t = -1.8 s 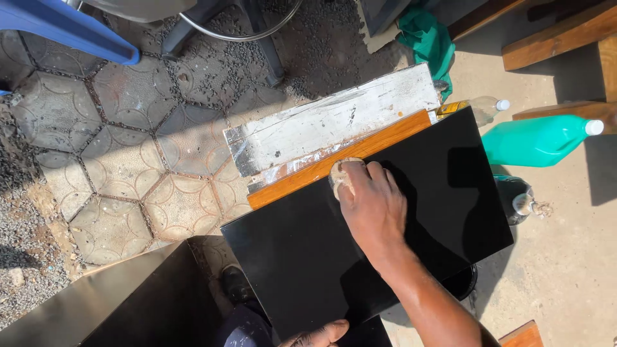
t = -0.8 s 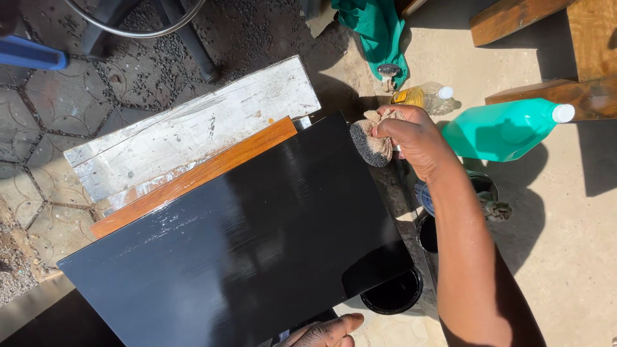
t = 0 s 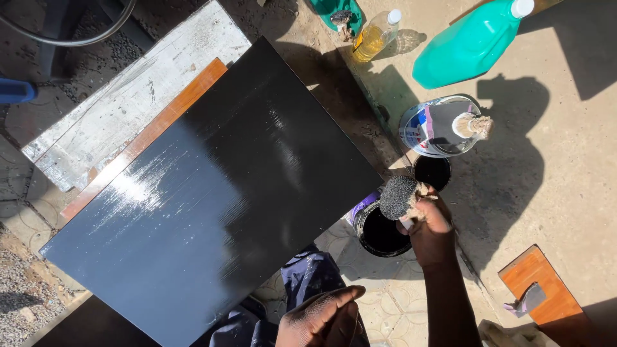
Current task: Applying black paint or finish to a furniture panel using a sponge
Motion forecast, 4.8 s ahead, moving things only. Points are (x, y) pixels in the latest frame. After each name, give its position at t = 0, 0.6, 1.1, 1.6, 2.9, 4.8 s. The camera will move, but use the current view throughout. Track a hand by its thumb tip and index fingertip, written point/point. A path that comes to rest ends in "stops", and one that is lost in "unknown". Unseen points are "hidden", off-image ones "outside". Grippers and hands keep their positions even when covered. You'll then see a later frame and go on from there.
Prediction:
cloth-wrapped round sponge pad: (403, 199) (255, 301) (242, 320) outside outside outside
left hand: (350, 312)/(366, 291) outside outside outside outside outside
right hand: (417, 203)/(415, 192) (263, 310)/(268, 305) (239, 328)/(244, 313) outside outside outside/(435, 336)

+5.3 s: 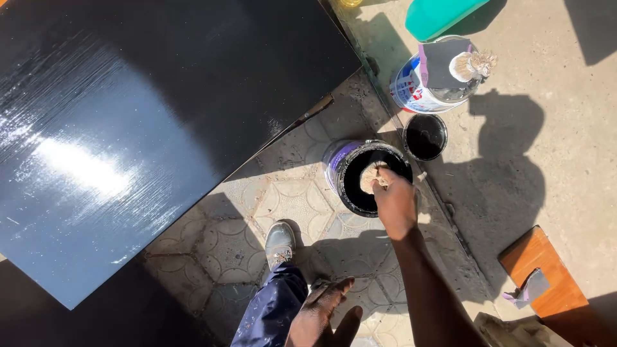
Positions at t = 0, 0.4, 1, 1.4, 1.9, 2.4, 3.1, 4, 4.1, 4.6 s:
cloth-wrapped round sponge pad: (374, 177) (365, 171) (362, 176) (368, 186) (368, 197) (361, 197) (365, 197) (346, 60) (326, 74) (75, 291)
left hand: (357, 312)/(355, 282) (362, 262)/(341, 226) (350, 268)/(334, 239) (332, 201)/(334, 199) (313, 189)/(334, 195) (309, 191)/(335, 198) (302, 203)/(333, 200) (251, 262)/(289, 237) (232, 275)/(273, 246) outside
right hand: (374, 185)/(382, 172) (370, 177)/(371, 163) (363, 178)/(367, 168) (379, 178)/(377, 182) (375, 175)/(374, 192) (373, 182)/(368, 186) (377, 195)/(368, 194) (350, 53)/(354, 36) (322, 71)/(328, 54) (75, 302)/(73, 281)

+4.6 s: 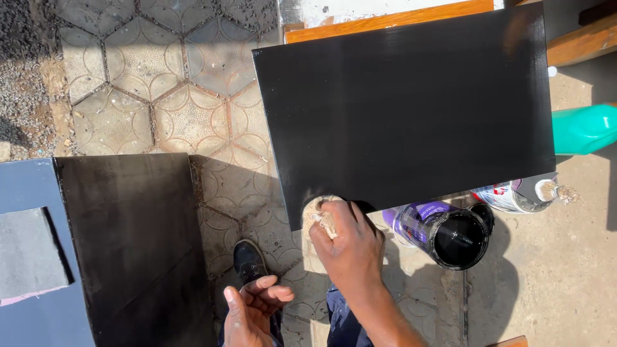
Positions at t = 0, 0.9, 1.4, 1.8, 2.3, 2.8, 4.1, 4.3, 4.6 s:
cloth-wrapped round sponge pad: (323, 218) (570, 156) (449, 162) (242, 232) (470, 254) (443, 223) (452, 250) (450, 245) (439, 246)
left hand: (227, 293)/(272, 281) (376, 271)/(400, 274) (371, 264)/(398, 266) (259, 298)/(295, 316) (392, 316)/(393, 307) (502, 314)/(468, 283) (418, 236)/(423, 240) (414, 238)/(422, 241) (407, 239)/(419, 243)
right hand: (320, 226)/(324, 210) (581, 150)/(588, 150) (454, 160)/(462, 157) (251, 235)/(256, 223) (471, 255)/(474, 251) (445, 227)/(447, 219) (461, 237)/(467, 251) (460, 248)/(460, 251) (451, 246)/(446, 238)

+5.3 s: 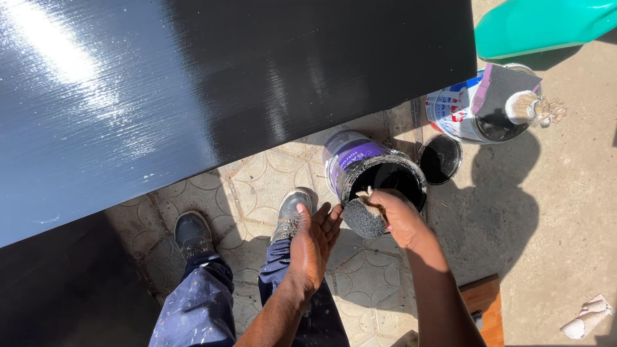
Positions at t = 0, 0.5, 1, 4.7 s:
cloth-wrapped round sponge pad: (364, 217) (371, 201) (448, 182) (375, 245)
left hand: (296, 209)/(330, 203) (297, 214)/(330, 209) (310, 217)/(334, 211) outside
right hand: (369, 196)/(364, 203) (379, 206)/(380, 199) (483, 194)/(451, 170) (395, 250)/(385, 243)

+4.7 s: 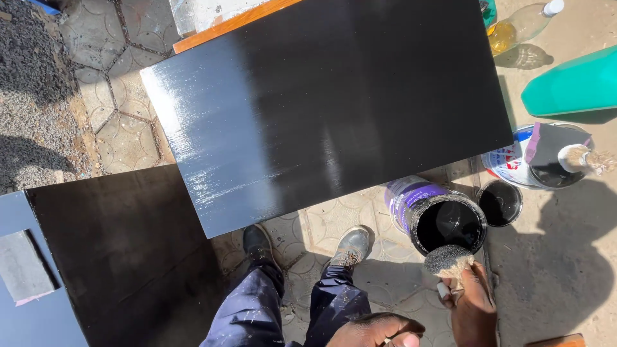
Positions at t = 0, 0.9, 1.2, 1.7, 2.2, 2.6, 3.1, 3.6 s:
cloth-wrapped round sponge pad: (448, 267) (431, 215) (430, 216) (430, 232) (448, 240) (443, 239) (429, 236) (439, 236)
left hand: (416, 337)/(420, 333) (437, 313)/(425, 286) (431, 286)/(421, 270) (401, 217)/(405, 231) (386, 221)/(402, 232) (383, 224)/(400, 232) stops
right hand: (466, 272)/(456, 265) (432, 220)/(438, 209) (431, 220)/(437, 209) (435, 227)/(435, 234) (448, 223)/(456, 237) (447, 230)/(448, 240) (441, 240)/(442, 228) (449, 227)/(452, 233)

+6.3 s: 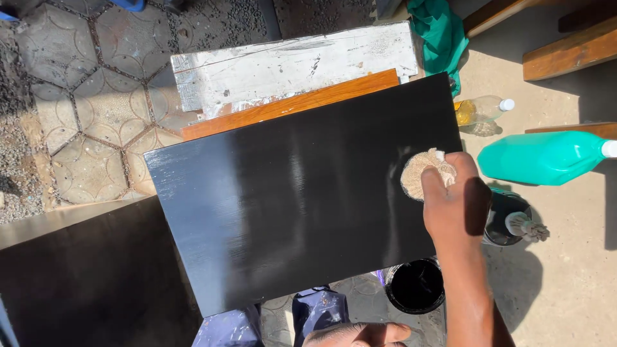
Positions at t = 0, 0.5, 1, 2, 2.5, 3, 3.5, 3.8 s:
cloth-wrapped round sponge pad: (426, 175) (109, 264) (369, 332) (402, 265) (404, 268) (400, 279) (412, 287) (412, 287)
right hand: (432, 172)/(447, 162) (108, 269)/(119, 252) (373, 340)/(382, 334) (408, 270)/(409, 261) (408, 269)/(413, 265) (405, 277)/(403, 281) (423, 282)/(418, 288) (416, 296)/(418, 291)

